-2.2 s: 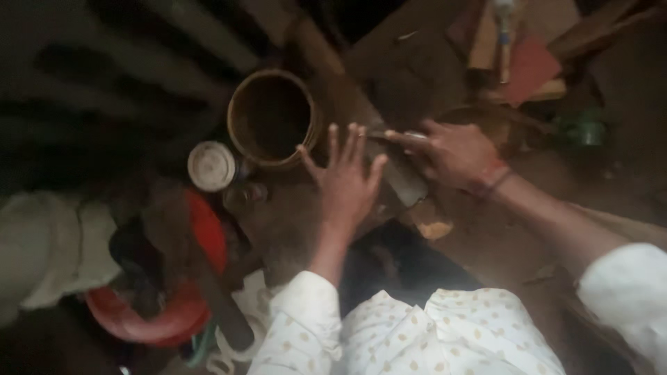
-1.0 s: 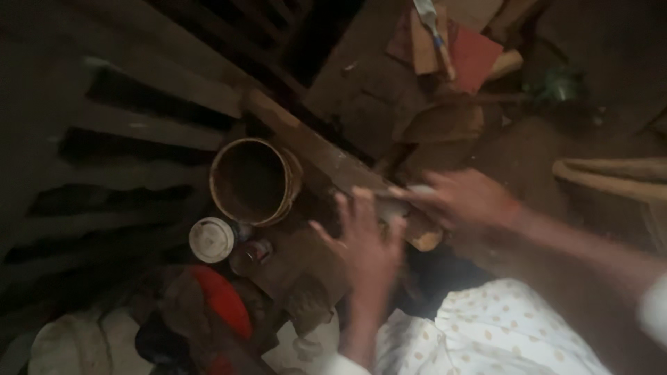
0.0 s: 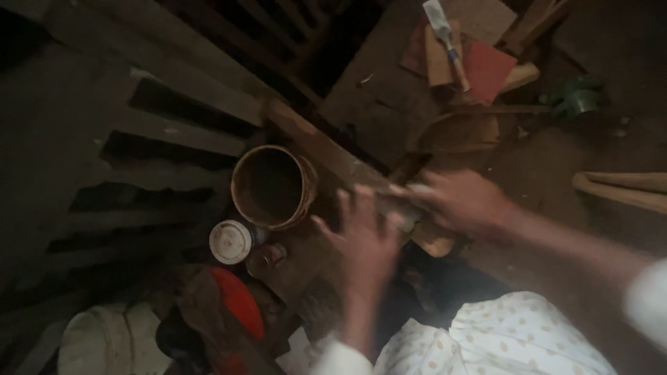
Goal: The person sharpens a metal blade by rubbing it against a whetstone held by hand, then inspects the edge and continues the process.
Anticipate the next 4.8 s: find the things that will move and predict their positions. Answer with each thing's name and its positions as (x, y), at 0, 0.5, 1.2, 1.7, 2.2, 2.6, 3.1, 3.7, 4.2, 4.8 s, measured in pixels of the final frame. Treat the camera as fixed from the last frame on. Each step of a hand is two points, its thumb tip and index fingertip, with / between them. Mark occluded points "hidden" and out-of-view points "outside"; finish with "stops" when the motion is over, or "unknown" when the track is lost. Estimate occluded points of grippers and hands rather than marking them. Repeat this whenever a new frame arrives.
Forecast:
narrow chisel with thick wooden handle: (415, 193) (406, 184) (452, 209) (457, 204) (449, 200) (394, 168) (380, 164) (395, 163) (447, 202) (401, 170)
left hand: (394, 215)/(366, 186) (386, 204)/(356, 176) (420, 227)/(384, 198) (423, 223)/(392, 194) (421, 219)/(385, 188) (380, 189)/(348, 163) (365, 190)/(328, 164) (370, 192)/(340, 163) (415, 226)/(379, 197) (383, 208)/(350, 185)
right hand: (432, 215)/(392, 185) (424, 210)/(383, 178) (452, 232)/(415, 198) (463, 229)/(424, 192) (458, 220)/(417, 183) (408, 188)/(381, 163) (383, 179)/(359, 165) (406, 172)/(379, 160) (453, 214)/(414, 192) (434, 179)/(386, 170)

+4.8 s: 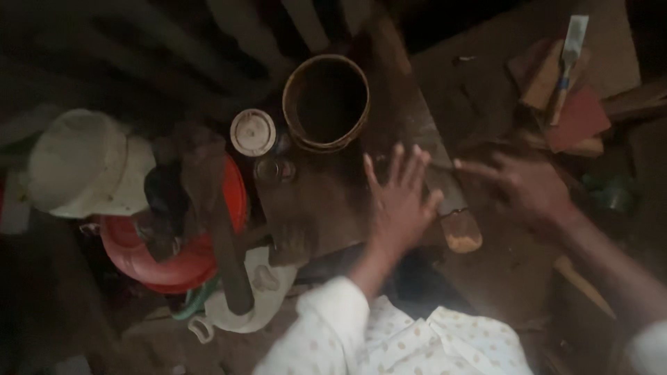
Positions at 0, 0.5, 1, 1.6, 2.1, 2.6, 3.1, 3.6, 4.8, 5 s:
narrow chisel with thick wooden handle: (479, 174) (486, 188) (489, 197) (472, 176) (478, 176) (469, 174) (481, 189) (488, 207) (472, 187) (496, 236)
left hand: (444, 195)/(426, 158) (451, 207)/(433, 168) (452, 211)/(434, 173) (441, 192)/(426, 154) (444, 192)/(435, 156) (437, 187)/(424, 149) (444, 198)/(433, 157) (422, 200)/(423, 162) (435, 197)/(426, 157) (456, 231)/(443, 190)
right hand: (497, 201)/(462, 166) (500, 208)/(470, 180) (494, 219)/(468, 185) (488, 209)/(462, 171) (497, 213)/(468, 170) (488, 204)/(459, 167) (493, 221)/(472, 180) (486, 212)/(470, 190) (479, 215)/(457, 175) (502, 252)/(474, 208)

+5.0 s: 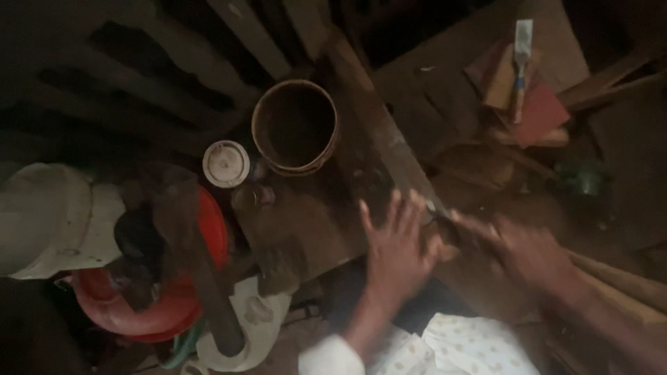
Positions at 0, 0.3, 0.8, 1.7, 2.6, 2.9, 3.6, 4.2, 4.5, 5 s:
narrow chisel with thick wooden handle: (472, 229) (443, 180) (436, 182) (437, 174) (435, 174) (437, 175) (470, 230) (475, 233) (438, 167) (433, 161)
left hand: (433, 230)/(416, 190) (410, 188)/(394, 150) (408, 193)/(398, 153) (404, 183)/(390, 142) (403, 181)/(391, 141) (402, 180)/(390, 139) (429, 230)/(414, 188) (435, 229)/(417, 189) (409, 178)/(390, 138) (406, 176)/(385, 137)
right hand: (479, 244)/(448, 204) (454, 201)/(427, 165) (453, 212)/(427, 169) (441, 188)/(421, 160) (440, 191)/(420, 163) (442, 191)/(420, 158) (476, 251)/(448, 206) (473, 245)/(445, 203) (449, 196)/(421, 155) (441, 187)/(419, 153)

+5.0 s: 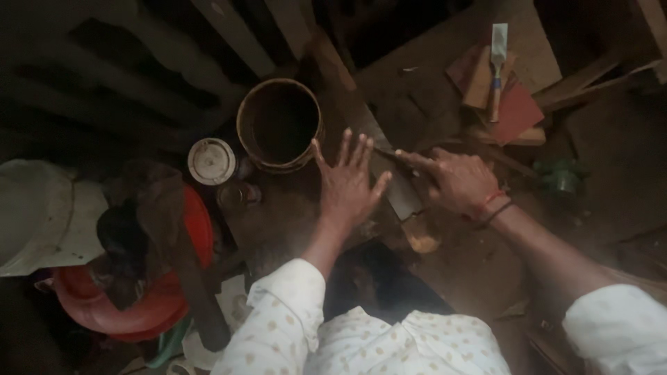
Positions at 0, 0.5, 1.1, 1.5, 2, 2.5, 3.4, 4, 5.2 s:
narrow chisel with thick wooden handle: (417, 165) (409, 165) (402, 167) (398, 162) (406, 170) (425, 188) (443, 222) (449, 235) (414, 191)
left hand: (392, 179)/(371, 143) (387, 177)/(362, 143) (381, 177)/(355, 143) (383, 173)/(353, 139) (389, 183)/(364, 147) (407, 199)/(378, 162) (417, 232)/(388, 190) (414, 236)/(389, 195) (393, 203)/(364, 162)
right hand: (426, 189)/(404, 157) (418, 185)/(395, 156) (411, 187)/(388, 158) (409, 182)/(387, 156) (420, 195)/(401, 166) (436, 216)/(411, 180) (462, 244)/(426, 208) (463, 252)/(428, 212) (432, 219)/(403, 178)

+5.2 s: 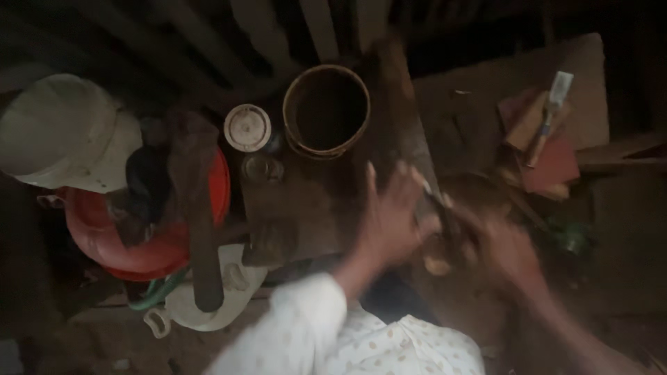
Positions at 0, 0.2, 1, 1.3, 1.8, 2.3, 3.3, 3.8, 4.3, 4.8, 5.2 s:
narrow chisel with thick wooden handle: (459, 218) (462, 188) (449, 238) (436, 226) (361, 166) (346, 138) (364, 165) (461, 235) (472, 233) (467, 225) (455, 181)
left hand: (437, 223)/(418, 177) (426, 180)/(413, 140) (433, 191)/(430, 182) (407, 145)/(408, 146) (320, 82)/(318, 86) (318, 107)/(336, 111) (340, 132)/(345, 124) (424, 216)/(427, 182) (422, 221)/(426, 189) (420, 219)/(428, 185) (416, 185)/(419, 151)
right hand: (467, 248)/(450, 202) (457, 198)/(448, 170) (470, 230)/(440, 232) (456, 220)/(427, 218) (373, 155)/(359, 155) (354, 126)/(336, 125) (357, 185)/(368, 173) (457, 259)/(460, 217) (474, 258)/(464, 214) (480, 250)/(455, 212) (462, 208)/(446, 170)

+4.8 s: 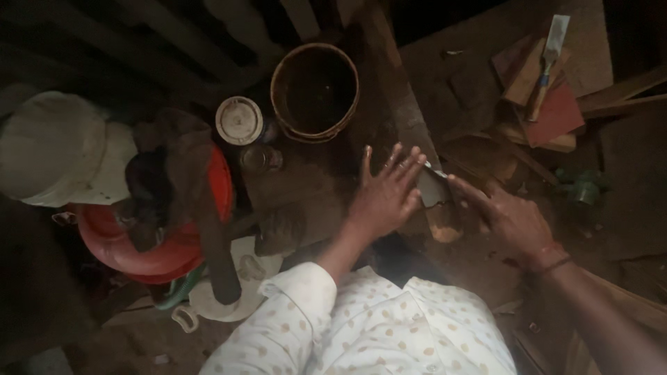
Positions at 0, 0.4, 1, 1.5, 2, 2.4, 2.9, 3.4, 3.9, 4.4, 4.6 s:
narrow chisel with thick wooden handle: (468, 194) (451, 149) (451, 151) (445, 151) (471, 193) (469, 182) (447, 161) (457, 160) (455, 160) (446, 157) (459, 195)
left hand: (418, 194)/(423, 157) (409, 159)/(409, 121) (418, 162)/(412, 120) (420, 163)/(405, 119) (421, 201)/(413, 157) (426, 194)/(423, 154) (418, 171)/(407, 131) (424, 171)/(414, 134) (421, 172)/(410, 135) (415, 166)/(404, 129) (423, 197)/(412, 163)
right hand: (484, 217)/(454, 181) (461, 177)/(439, 139) (463, 186)/(442, 146) (454, 176)/(438, 144) (486, 222)/(460, 177) (484, 217)/(457, 173) (458, 191)/(438, 155) (473, 192)/(445, 153) (467, 186)/(440, 151) (463, 186)/(435, 148) (475, 221)/(447, 180)

